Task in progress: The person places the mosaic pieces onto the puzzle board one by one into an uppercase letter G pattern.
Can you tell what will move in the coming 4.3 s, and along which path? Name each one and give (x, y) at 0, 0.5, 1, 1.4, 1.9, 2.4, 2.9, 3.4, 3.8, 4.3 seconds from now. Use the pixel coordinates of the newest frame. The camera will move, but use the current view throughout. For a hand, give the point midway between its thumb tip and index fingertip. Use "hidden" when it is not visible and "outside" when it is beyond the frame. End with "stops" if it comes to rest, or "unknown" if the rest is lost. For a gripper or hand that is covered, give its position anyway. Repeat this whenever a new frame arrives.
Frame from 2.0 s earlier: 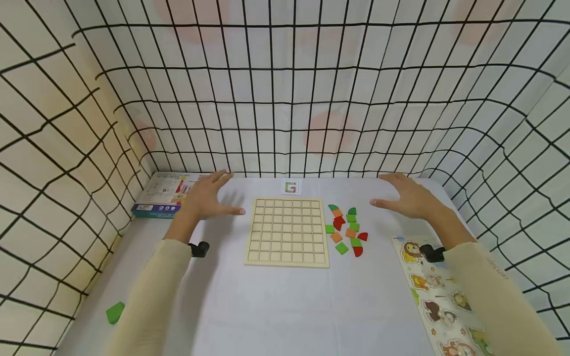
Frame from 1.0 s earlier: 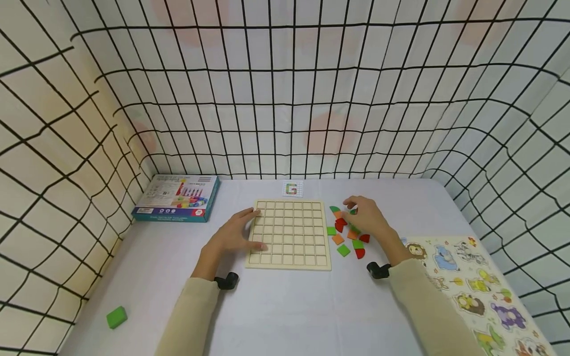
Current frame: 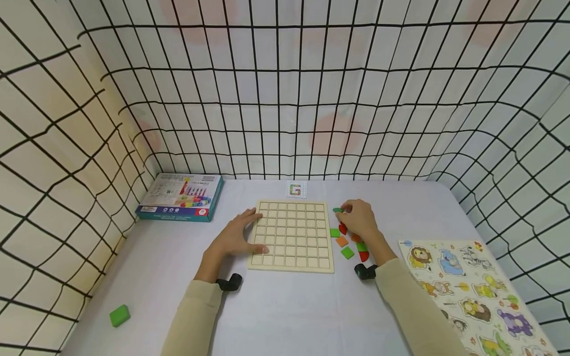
dark green quarter-circle tile: (338, 210) (325, 208) (294, 212) (278, 214) (272, 213) stops
right hand: (343, 212) (330, 208) (298, 211) (282, 214) (277, 213) (277, 212) (297, 209) (327, 215) (335, 227) (338, 234)

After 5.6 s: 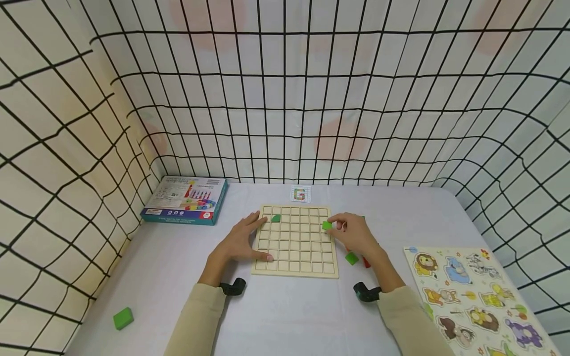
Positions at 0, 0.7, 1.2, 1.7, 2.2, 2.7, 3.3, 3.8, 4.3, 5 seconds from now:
light green square tile: (327, 225) (298, 220) (287, 217) stops
right hand: (330, 227) (301, 220) (290, 216) (289, 217) (291, 217) (310, 214) (342, 216) (354, 219) stops

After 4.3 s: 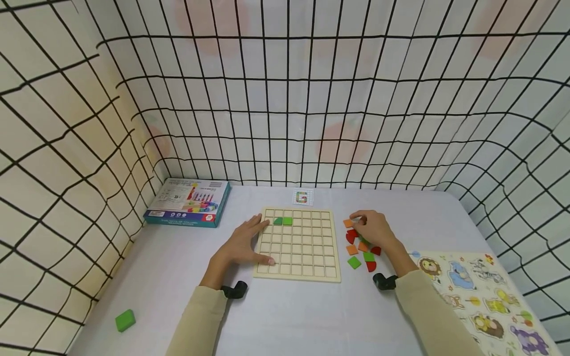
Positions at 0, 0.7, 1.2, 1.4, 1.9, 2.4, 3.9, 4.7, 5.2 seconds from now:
orange square tile: (349, 223) (350, 224) (346, 219) (339, 217) (321, 216) (302, 218) (297, 222) stops
right hand: (355, 221) (352, 223) (348, 219) (342, 219) (323, 217) (305, 218) (311, 214) (358, 216) (368, 221)

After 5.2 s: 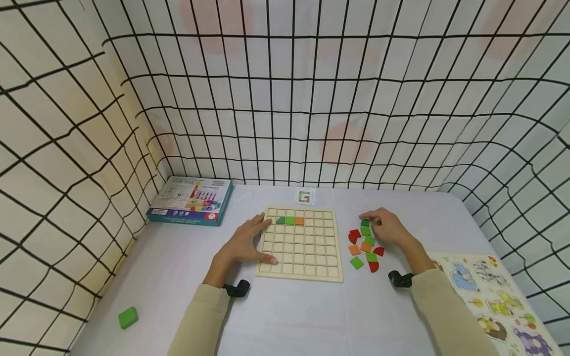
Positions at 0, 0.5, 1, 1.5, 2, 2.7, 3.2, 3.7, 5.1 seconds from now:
dark green quarter-circle tile: (365, 222) (361, 222) (360, 217) (345, 214) (325, 216) (309, 220) stops
right hand: (370, 221) (366, 223) (364, 219) (350, 216) (329, 217) (314, 221) (312, 222) (320, 218) (374, 233)

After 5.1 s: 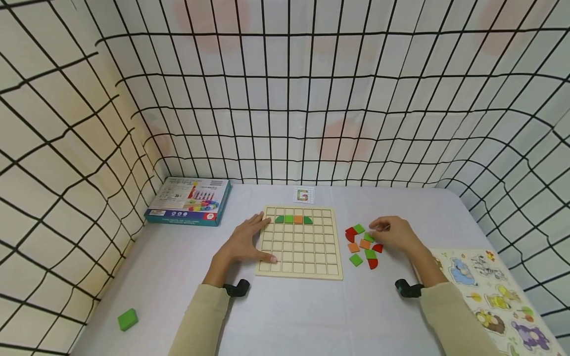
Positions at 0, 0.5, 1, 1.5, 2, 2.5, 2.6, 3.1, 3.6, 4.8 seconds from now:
light green square tile: (369, 236) (371, 234) (369, 231) (357, 225) (325, 223) (301, 226) (297, 226) (284, 227) (279, 226) (279, 227)
right hand: (373, 230) (374, 233) (375, 232) (363, 225) (330, 224) (306, 226) (302, 226) (289, 228) (284, 227) (317, 225)

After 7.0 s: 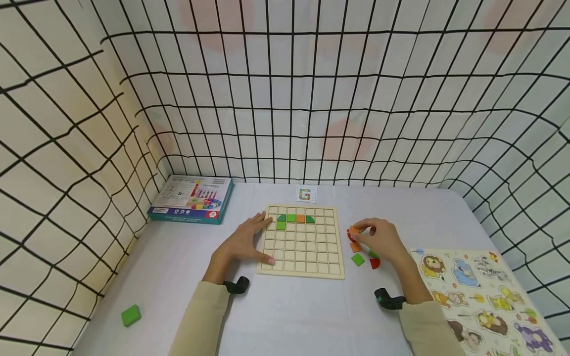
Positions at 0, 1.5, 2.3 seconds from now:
orange square tile: (354, 231) (287, 233) (280, 234)
right hand: (357, 231) (289, 233) (282, 234)

